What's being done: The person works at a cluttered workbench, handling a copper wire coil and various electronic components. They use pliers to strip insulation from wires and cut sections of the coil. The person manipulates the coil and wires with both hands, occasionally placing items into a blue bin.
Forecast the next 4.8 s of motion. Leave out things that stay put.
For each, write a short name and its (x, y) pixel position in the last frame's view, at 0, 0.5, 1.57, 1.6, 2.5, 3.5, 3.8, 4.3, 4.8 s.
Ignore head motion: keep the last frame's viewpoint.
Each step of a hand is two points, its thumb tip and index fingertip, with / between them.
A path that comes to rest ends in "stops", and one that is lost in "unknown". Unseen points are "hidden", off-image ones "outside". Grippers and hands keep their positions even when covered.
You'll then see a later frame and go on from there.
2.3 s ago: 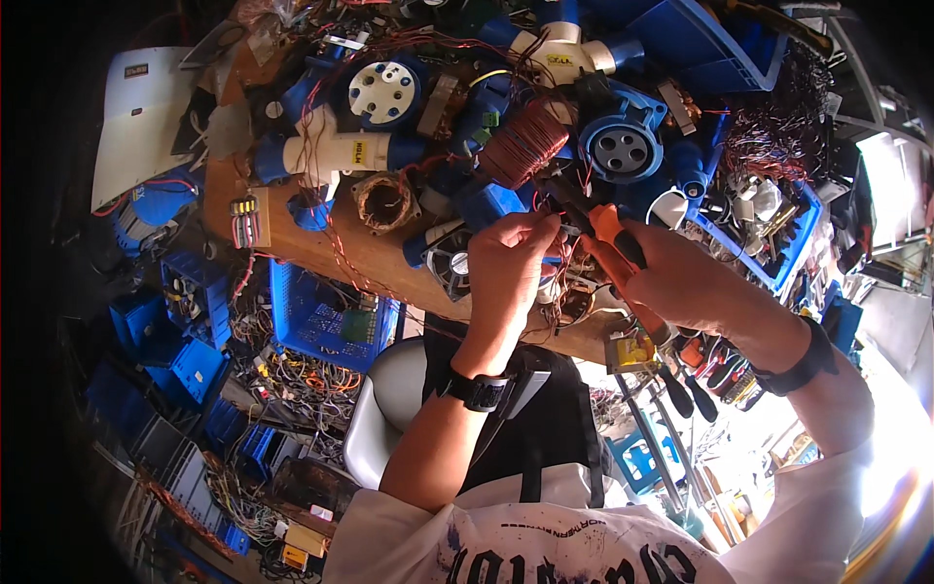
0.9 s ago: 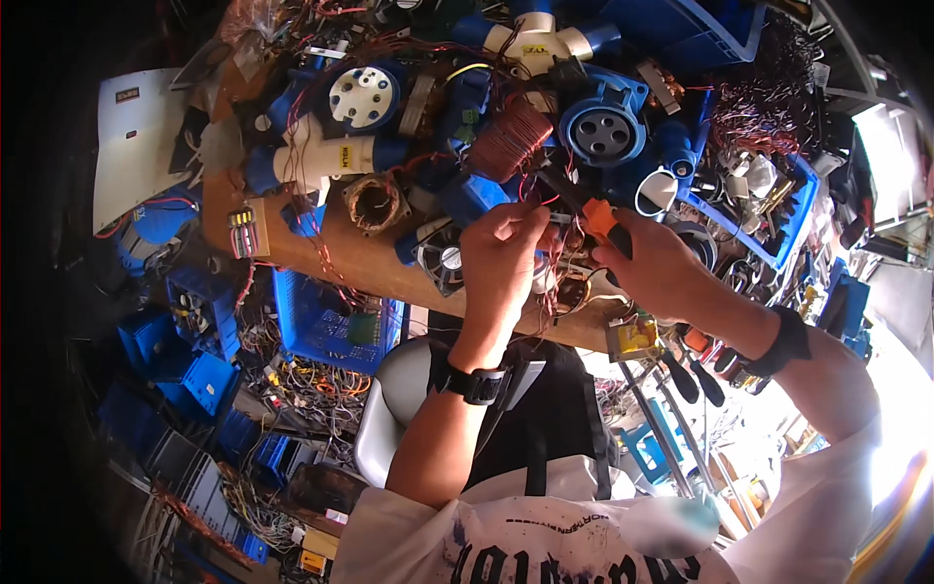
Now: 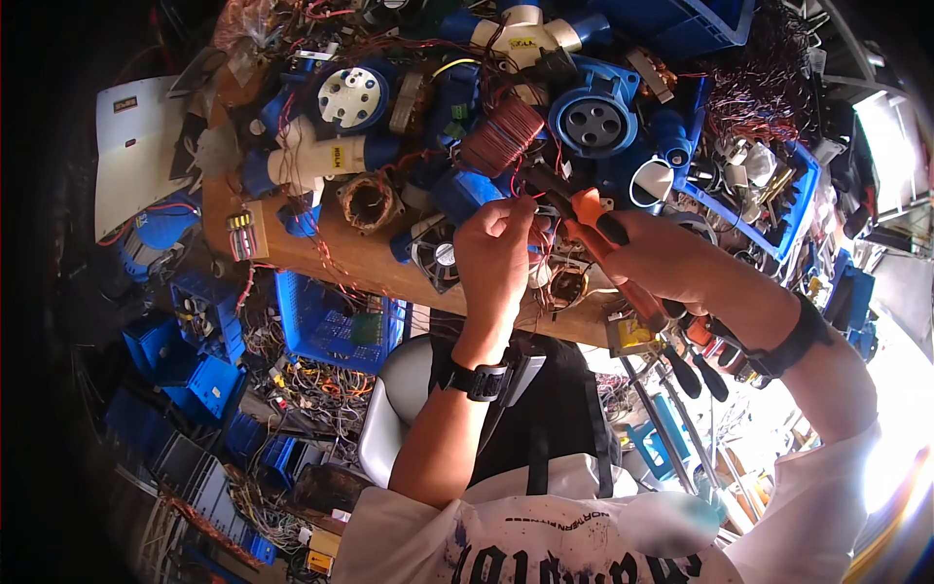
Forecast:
orange-handled pliers: (585, 219) (586, 221) (640, 217) (640, 213) (645, 192) (620, 227) (602, 227) (580, 223) (566, 218)
left hand: (529, 200)/(536, 206) (528, 193)/(536, 208) (594, 272)/(613, 289) (604, 278)/(625, 297) (560, 259)/(579, 325) (552, 214)/(530, 197) (544, 201)/(538, 197) (515, 199)/(521, 195) (505, 207)/(514, 196)
right hand: (601, 273)/(594, 252) (588, 267)/(607, 264) (630, 251)/(627, 263) (633, 244)/(628, 257) (708, 268)/(629, 204) (642, 283)/(612, 223) (624, 278)/(592, 241) (579, 255)/(579, 252) (567, 254)/(576, 254)

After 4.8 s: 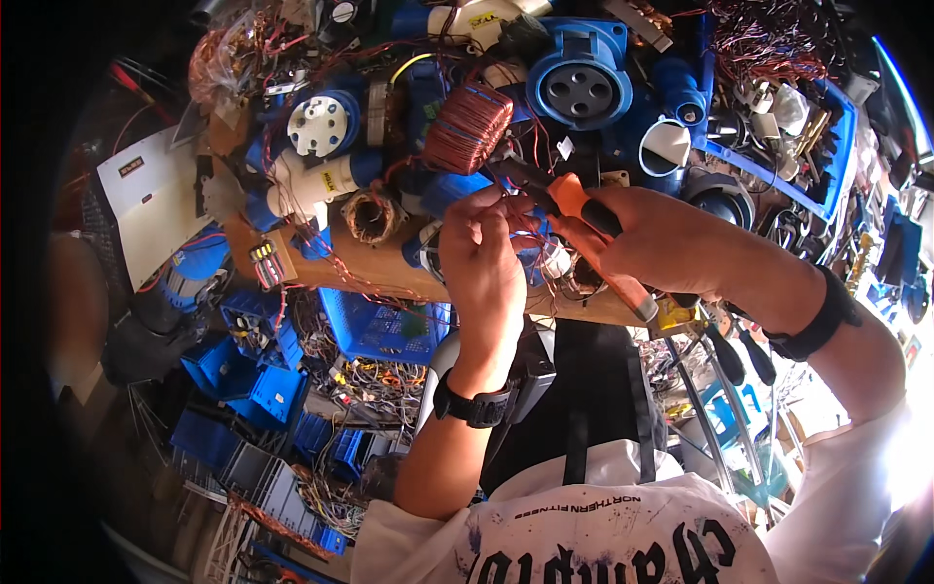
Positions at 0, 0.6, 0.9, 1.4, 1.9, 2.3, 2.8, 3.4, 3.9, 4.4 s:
orange-handled pliers: (566, 206) (569, 203) (570, 202) (574, 201) (575, 203) (571, 200) (572, 198) (574, 199) (581, 201) (594, 199)
right hand: (569, 248)/(586, 243) (589, 245)/(581, 234) (593, 246)/(581, 229) (598, 250)/(583, 225) (595, 245)/(586, 233) (607, 260)/(582, 228) (610, 258)/(581, 218) (599, 250)/(588, 234) (586, 250)/(585, 234) (611, 248)/(612, 237)

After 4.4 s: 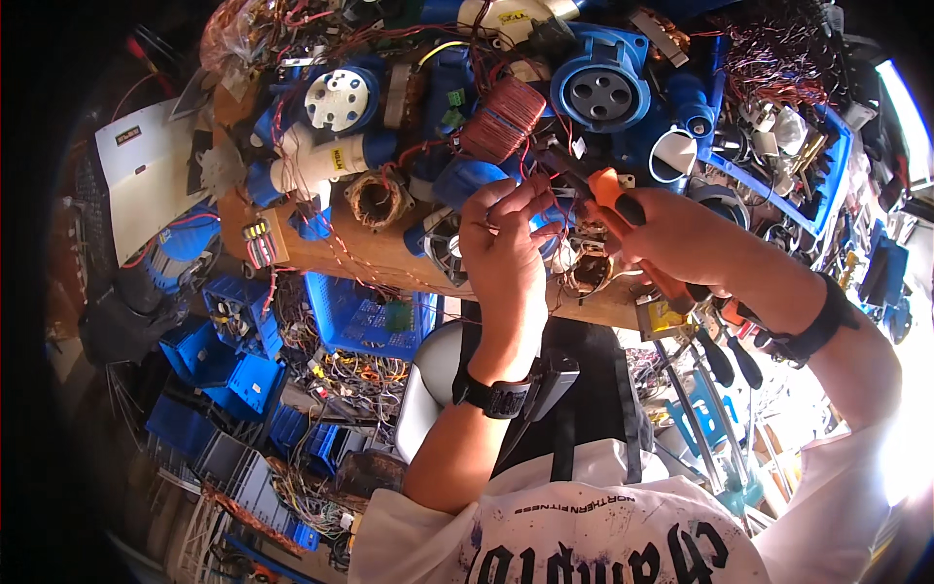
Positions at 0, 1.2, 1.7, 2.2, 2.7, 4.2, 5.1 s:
orange-handled pliers: (603, 199) (661, 190) (668, 185) (616, 190) (628, 206) (596, 199) (598, 207)
strands of copper wire: (555, 203) (550, 192) (550, 192) (550, 192) (550, 192) (564, 221) (563, 240)
left hand: (517, 194)/(515, 179) (613, 267)/(624, 272) (587, 252)/(613, 305) (564, 241)/(555, 234) (592, 266)/(582, 250) (568, 209)/(571, 210) (576, 212)/(580, 211)
right hand: (618, 246)/(617, 237) (649, 227)/(648, 255) (672, 253)/(639, 202) (634, 283)/(611, 199) (641, 275)/(613, 213) (623, 251)/(595, 189) (601, 234)/(617, 208)

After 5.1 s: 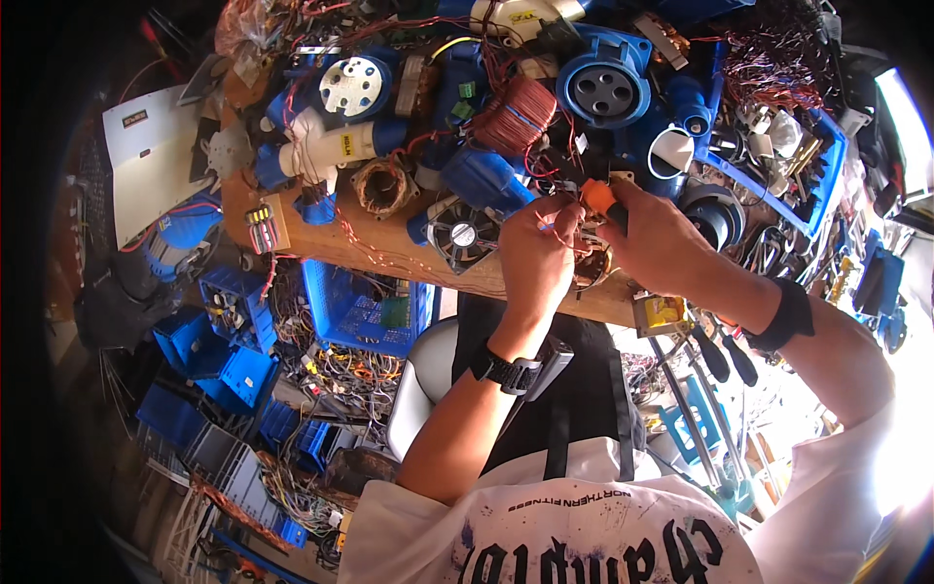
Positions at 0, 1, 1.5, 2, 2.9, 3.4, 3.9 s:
orange-handled pliers: (598, 200) (744, 198) (720, 164) (750, 201) stops
strands of copper wire: (565, 228) (595, 298) (466, 454) hidden hidden hidden hidden
left hand: (577, 205)/(581, 205) (567, 255)/(587, 247) (433, 251)/(469, 244) unknown
right hand: (601, 226)/(617, 203) (731, 217)/(727, 195) (713, 195)/(740, 152) (751, 527)/(689, 168) unknown

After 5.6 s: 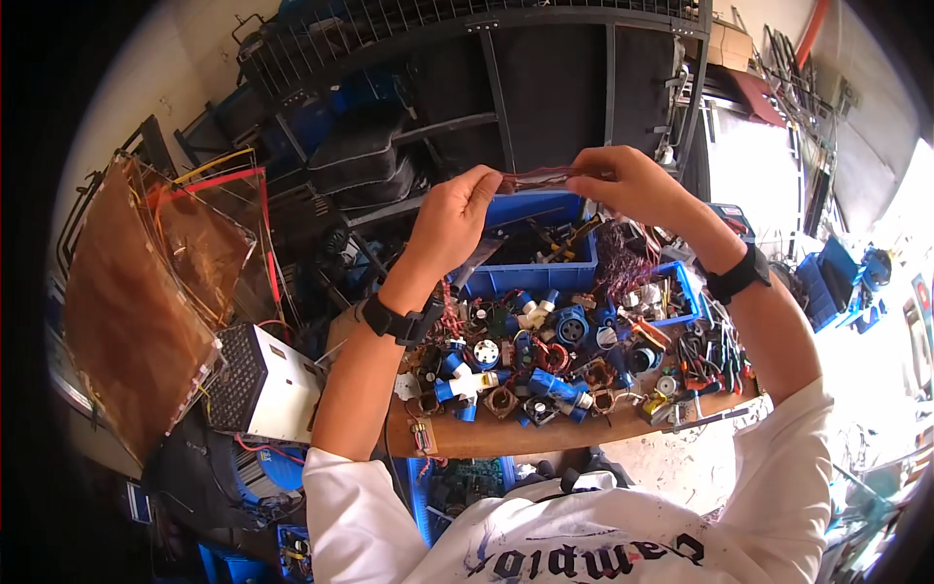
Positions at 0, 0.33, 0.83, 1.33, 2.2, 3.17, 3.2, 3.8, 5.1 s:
strands of copper wire: (534, 177) (528, 177) (526, 178) (525, 165) (558, 164) (566, 216) (568, 216) (566, 226) (561, 246)
left hand: (500, 176)/(503, 184) (499, 176)/(493, 191) (512, 179)/(482, 187) (516, 170)/(490, 181) (545, 145)/(559, 180) (598, 250)/(583, 247) (596, 248)/(583, 249) (577, 243)/(564, 256) (572, 263)/(558, 254)
right hand: (571, 186)/(579, 190) (561, 169)/(565, 172) (549, 198)/(560, 184) (546, 160)/(556, 166) (567, 115)/(561, 148) (558, 124)/(561, 166) (562, 122)/(565, 164) (575, 134)/(572, 172) (566, 255)/(589, 228)

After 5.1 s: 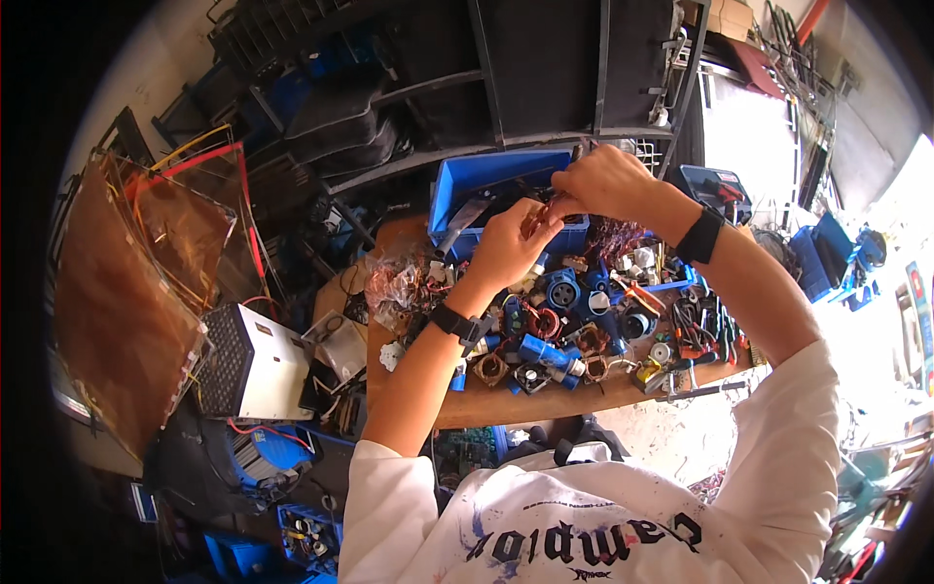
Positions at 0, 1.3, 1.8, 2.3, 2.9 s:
strands of copper wire: (549, 209) (546, 183) (537, 187) (532, 177) (510, 162)
left hand: (561, 227)/(545, 217) (550, 193)/(535, 190) (546, 200)/(534, 213) (545, 187)/(535, 194) (483, 178)/(477, 207)
right hand: (554, 218)/(579, 189) (536, 176)/(566, 175) (533, 184)/(560, 180) (530, 175)/(559, 170) (535, 147)/(554, 153)

